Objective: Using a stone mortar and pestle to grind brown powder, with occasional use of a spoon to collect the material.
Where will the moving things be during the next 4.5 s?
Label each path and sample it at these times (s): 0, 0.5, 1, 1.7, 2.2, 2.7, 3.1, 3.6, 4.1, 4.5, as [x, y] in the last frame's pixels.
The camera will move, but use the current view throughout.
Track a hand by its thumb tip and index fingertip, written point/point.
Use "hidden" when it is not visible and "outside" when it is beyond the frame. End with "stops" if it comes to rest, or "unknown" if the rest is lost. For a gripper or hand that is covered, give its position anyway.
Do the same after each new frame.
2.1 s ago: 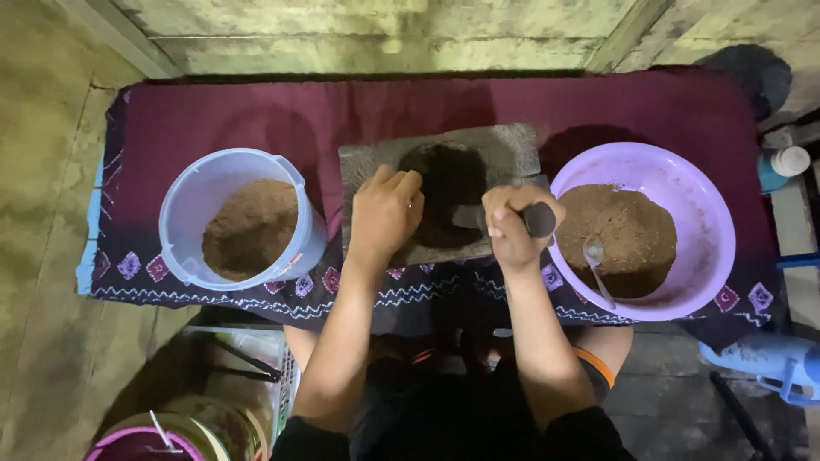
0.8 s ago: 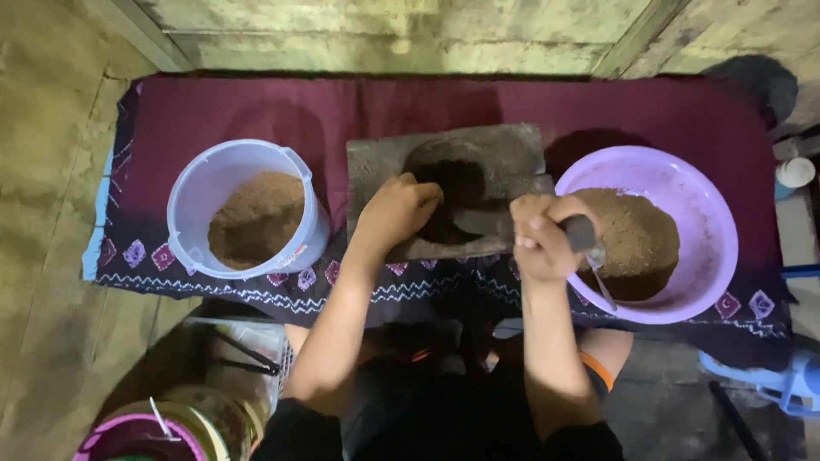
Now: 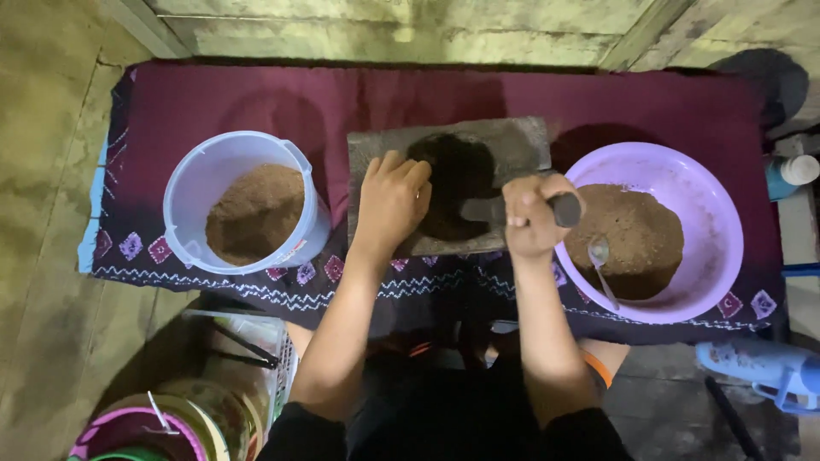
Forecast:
dark long pestle: [506, 211] [526, 227] [516, 223] [504, 214] [500, 209] [516, 227] [508, 220] [545, 191] [544, 181] [541, 178]
left hand: [418, 180]/[422, 183] [429, 192]/[434, 188] [417, 181]/[418, 180] [422, 184]/[425, 180] [420, 179]/[424, 174] [424, 183]/[425, 183] [427, 183]/[419, 176] [409, 218]/[408, 219] [429, 225]/[428, 222] [440, 216]/[439, 215]
right hand: [523, 195]/[542, 206] [564, 237]/[586, 239] [520, 219]/[541, 223] [516, 209]/[540, 222] [507, 198]/[528, 218] [547, 233]/[570, 244] [527, 212]/[531, 229] [620, 174]/[612, 195] [656, 168]/[620, 188] [666, 178]/[621, 186]

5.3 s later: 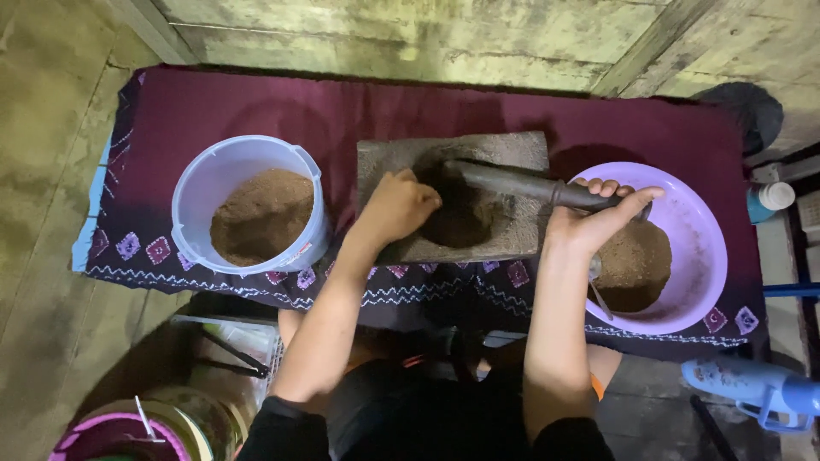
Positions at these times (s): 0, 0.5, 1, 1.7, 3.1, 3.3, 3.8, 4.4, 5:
small metal spoon: hidden [450, 205] hidden hidden hidden hidden [453, 203] [454, 217] [470, 215]
left hand: [439, 199]/[440, 199] [442, 195]/[448, 195] [435, 185]/[440, 185] [439, 192]/[444, 192] [438, 216]/[440, 221] [430, 213]/[432, 210] [439, 208]/[443, 207] [444, 213]/[452, 212] [457, 211]/[466, 207]
right hand: [659, 190]/[620, 196] [652, 184]/[620, 193] [649, 179]/[621, 189] [653, 185]/[618, 195] [650, 176]/[619, 186] stops

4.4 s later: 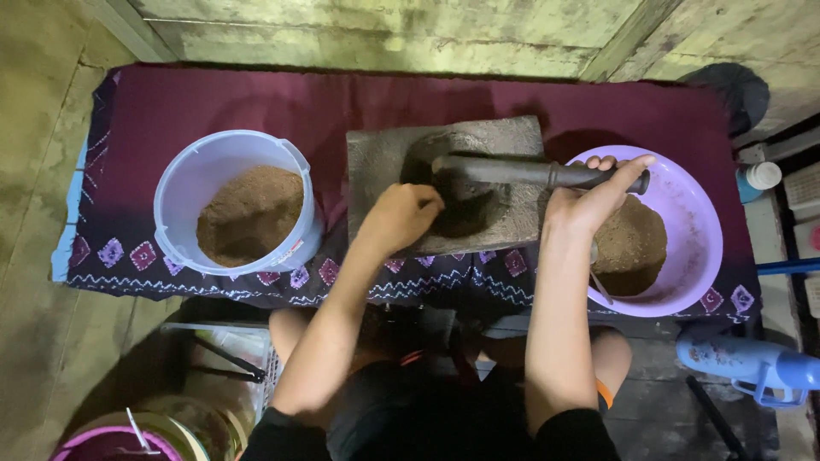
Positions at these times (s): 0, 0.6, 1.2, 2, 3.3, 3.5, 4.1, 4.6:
small metal spoon: [451, 206] [467, 203] [459, 201] [420, 205] hidden hidden hidden hidden
left hand: [440, 203]/[448, 201] [454, 199]/[462, 195] [450, 198]/[459, 194] [419, 209]/[417, 202] [408, 168]/[406, 170] [414, 172]/[411, 172] [426, 182]/[430, 182] [428, 173]/[426, 173]

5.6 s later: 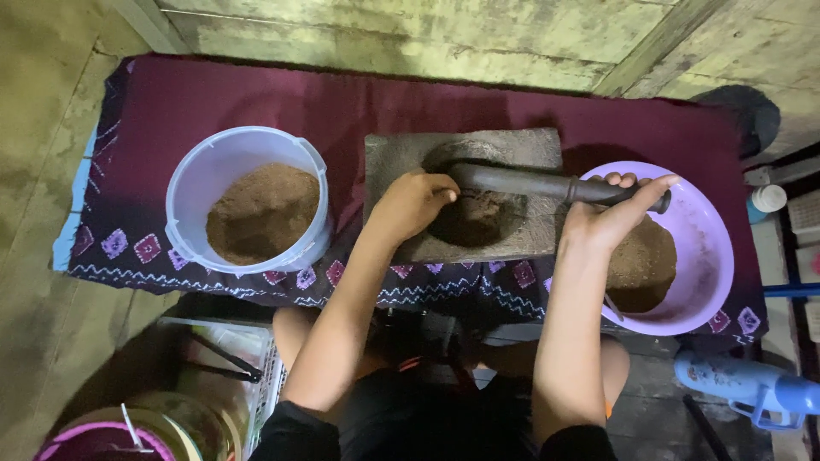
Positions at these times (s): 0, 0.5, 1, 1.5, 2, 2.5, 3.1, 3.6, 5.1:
dark long pestle: [559, 187] [559, 187] [560, 188] [557, 188] [559, 188] [555, 195] [534, 221] [531, 225] [520, 230]
left hand: [450, 196]/[455, 198] [452, 197]/[457, 196] [463, 200]/[469, 198] [462, 208]/[464, 205] [467, 211]/[466, 212] [435, 175]/[431, 183] [436, 173]/[429, 177] [435, 165]/[427, 171] [442, 170]/[435, 173]
right hand: [676, 181]/[639, 191] [674, 176]/[640, 185] [675, 176]/[642, 186] [671, 174]/[639, 184] [673, 176]/[640, 186] [687, 196]/[641, 205] [583, 215]/[582, 226] [555, 225]/[568, 238] [533, 224]/[547, 244]

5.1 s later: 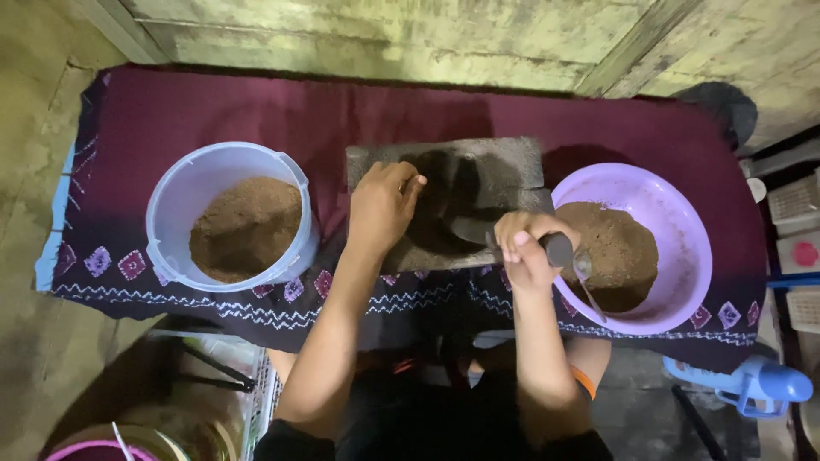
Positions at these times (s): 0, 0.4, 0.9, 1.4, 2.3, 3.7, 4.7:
dark long pestle: [500, 238] [500, 235] [524, 241] [531, 237] [520, 235] [513, 224] [516, 221]
left hand: [422, 179]/[416, 182] [430, 188]/[419, 196] [435, 193]/[429, 199] [441, 205]/[439, 209] [440, 207]/[435, 213] [432, 193]/[425, 200] [432, 187]/[422, 193]
right hand: [511, 232]/[526, 251] [517, 232]/[533, 251] [571, 243]/[586, 257] [573, 235]/[588, 248] [554, 234]/[568, 249] [545, 216]/[556, 229] [550, 210]/[559, 226]

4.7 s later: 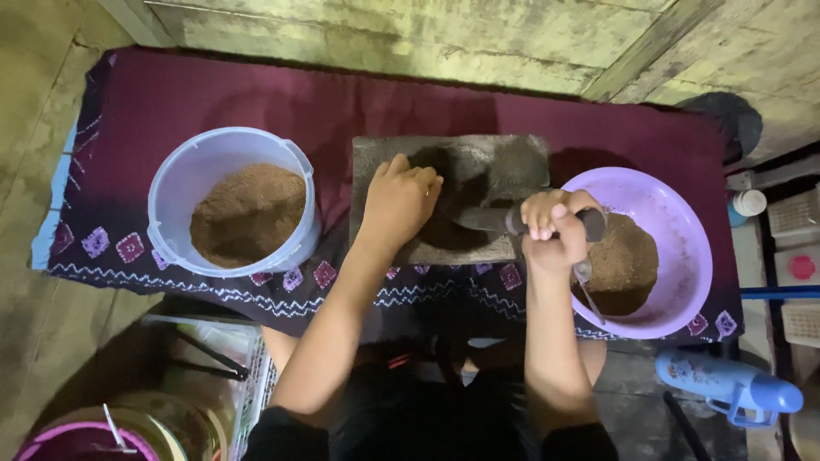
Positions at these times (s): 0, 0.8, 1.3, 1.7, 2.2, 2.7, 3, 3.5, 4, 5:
dark long pestle: [520, 220] [532, 242] [536, 238] [514, 230] [511, 225] [519, 222] [539, 233] [531, 225] [522, 228] [522, 220]
left hand: [437, 183]/[427, 189] [442, 205]/[443, 206] [439, 202]/[437, 204] [436, 187]/[426, 193] [429, 183]/[424, 185] [435, 185]/[431, 189] [442, 204]/[443, 204] [439, 200]/[439, 201] [442, 196]/[438, 198] [440, 194]/[436, 195]
right hand: [555, 211]/[563, 227] [576, 243]/[587, 265] [585, 239]/[597, 247] [539, 223]/[553, 238] [550, 219]/[559, 234] [562, 215]/[573, 228] [593, 233]/[601, 247] [580, 219]/[586, 232] [562, 225]/[572, 234] [569, 211]/[570, 232]

